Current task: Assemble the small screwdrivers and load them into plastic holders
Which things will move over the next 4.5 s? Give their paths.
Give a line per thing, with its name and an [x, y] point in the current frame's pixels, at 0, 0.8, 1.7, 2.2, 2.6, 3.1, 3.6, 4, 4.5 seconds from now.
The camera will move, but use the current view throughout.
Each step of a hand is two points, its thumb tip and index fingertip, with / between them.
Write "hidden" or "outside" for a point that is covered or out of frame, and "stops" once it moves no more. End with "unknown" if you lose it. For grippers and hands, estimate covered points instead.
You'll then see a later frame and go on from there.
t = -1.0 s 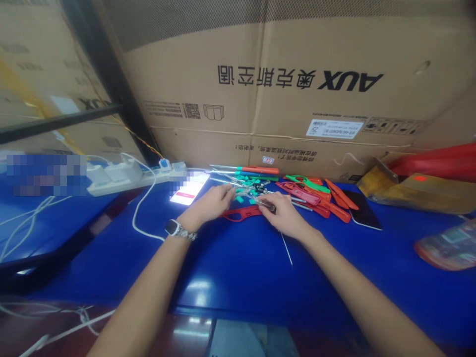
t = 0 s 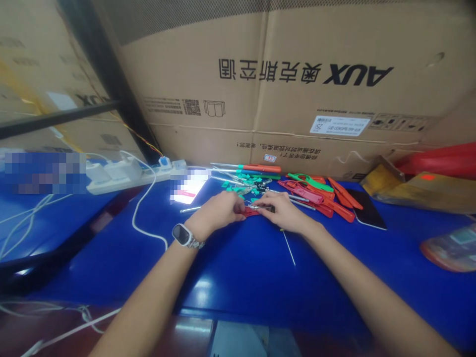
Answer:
left hand: [243, 217]/[244, 215] [237, 215]/[243, 217] [239, 215]/[246, 214] [241, 210]/[243, 211] [240, 212]/[246, 215] [238, 212]/[245, 215] [237, 212]/[245, 214] [239, 214]/[244, 219] [241, 197]/[240, 204]
right hand: [257, 208]/[251, 207] [253, 211]/[247, 207] [252, 217]/[246, 208] [252, 218]/[245, 208] [252, 219]/[246, 207] [252, 220]/[246, 207] [252, 220]/[247, 207] [252, 220]/[247, 207] [264, 191]/[263, 187]

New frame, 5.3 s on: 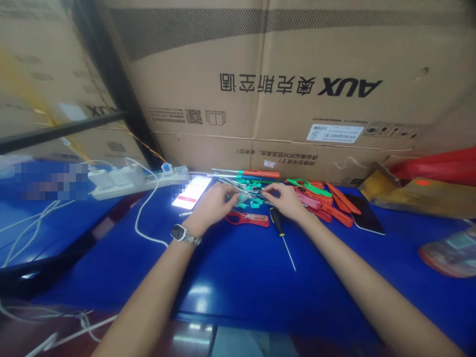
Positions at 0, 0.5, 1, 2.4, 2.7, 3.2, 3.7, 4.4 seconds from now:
right hand: [263, 193]/[263, 196] [261, 187]/[263, 189] [272, 191]/[272, 194] [266, 193]/[265, 194] [272, 185]/[270, 187] [273, 183]/[273, 186] [272, 181]/[273, 183] [268, 180]/[267, 197]

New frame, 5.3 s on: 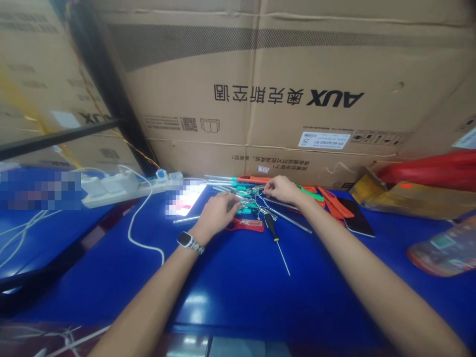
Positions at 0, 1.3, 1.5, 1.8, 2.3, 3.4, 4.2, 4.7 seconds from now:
small metal part with thin white wire: [260, 194] [254, 201] [253, 203] [255, 206] [253, 207] [252, 207] [243, 220] [247, 210]
left hand: [239, 203]/[239, 205] [251, 205]/[251, 205] [247, 204]/[248, 207] [253, 214]/[255, 205] [255, 212]/[255, 216] [252, 216]/[249, 208] [234, 220]/[236, 220] [232, 212]/[231, 212]
right hand: [265, 192]/[265, 195] [258, 197]/[265, 202] [256, 207]/[265, 210] [255, 206]/[263, 211] [251, 206]/[258, 215] [254, 201]/[253, 221] [251, 225]/[247, 225] [258, 209]/[257, 211]

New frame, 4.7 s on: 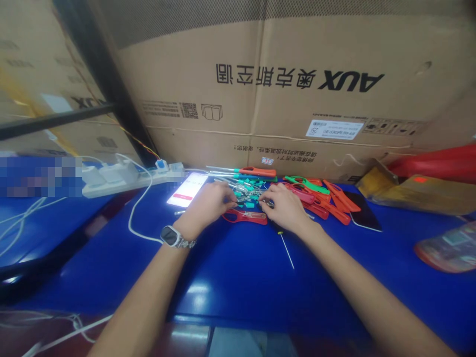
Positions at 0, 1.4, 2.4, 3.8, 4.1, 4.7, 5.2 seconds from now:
red plastic handle shell: [246, 216] [246, 216] [257, 217] [239, 218] stops
small metal part with thin white wire: [249, 202] [254, 203] [255, 208] [241, 213] stops
left hand: [234, 204]/[233, 204] [247, 202]/[245, 203] [248, 210]/[246, 215] [234, 216]/[237, 217] stops
right hand: [261, 201]/[259, 204] [263, 207]/[259, 205] [265, 215]/[261, 221] [247, 219]/[239, 218] [250, 220]/[238, 219] [255, 220]/[239, 214] [252, 226]/[244, 226]

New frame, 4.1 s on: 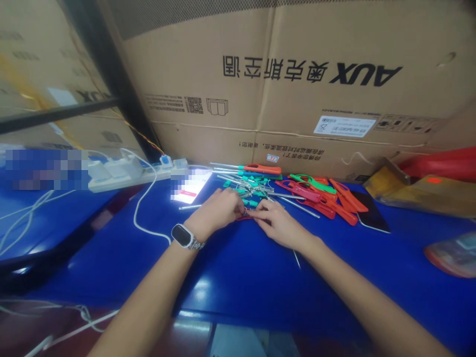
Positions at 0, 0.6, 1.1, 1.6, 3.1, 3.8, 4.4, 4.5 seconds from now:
red plastic handle shell: [246, 216] [251, 216] [248, 216] [251, 216] [235, 219] stops
small metal part with thin white wire: [247, 210] [249, 211] [248, 210] [252, 210] [236, 208] [229, 204] stops
left hand: [239, 214]/[242, 216] [240, 212]/[244, 215] [239, 214]/[242, 215] [239, 212]/[244, 215] [217, 208]/[224, 205] stops
right hand: [255, 217]/[243, 216] [261, 218]/[244, 211] [257, 224]/[249, 224] [262, 222]/[251, 209] [250, 210]/[251, 212] [233, 203]/[233, 207] [239, 202]/[235, 206] [240, 202]/[236, 206]

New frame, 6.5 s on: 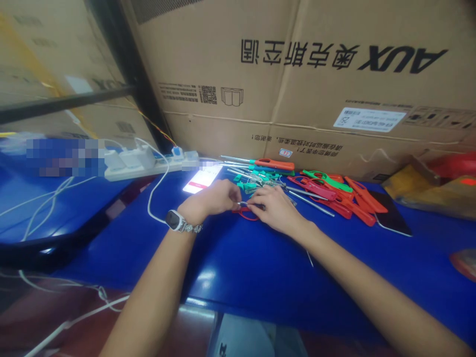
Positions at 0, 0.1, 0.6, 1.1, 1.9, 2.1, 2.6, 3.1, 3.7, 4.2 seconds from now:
red plastic handle shell: [249, 213] [249, 213] [249, 213] [265, 216] [269, 212] [269, 211] [270, 212] [267, 212] [269, 212] [271, 211]
small metal part with thin white wire: [243, 204] [243, 205] [251, 209] [255, 212] [261, 207] [262, 207] stops
black and yellow screwdriver: [309, 257] [309, 257] [309, 257] [297, 242] [292, 242] stops
left hand: [239, 207]/[239, 207] [241, 208]/[240, 208] [238, 209]/[239, 212] [245, 212]/[247, 213] [255, 203]/[258, 205] [255, 202]/[257, 205] [255, 204]/[259, 210] [256, 205]/[261, 211] [255, 209]/[261, 211] [259, 210]/[260, 211]
right hand: [249, 206]/[247, 209] [248, 206]/[247, 210] [267, 201]/[259, 198] [272, 219]/[266, 210] [266, 214]/[266, 208] [266, 214]/[266, 209] [265, 214]/[264, 207] [271, 210]/[270, 213] stops

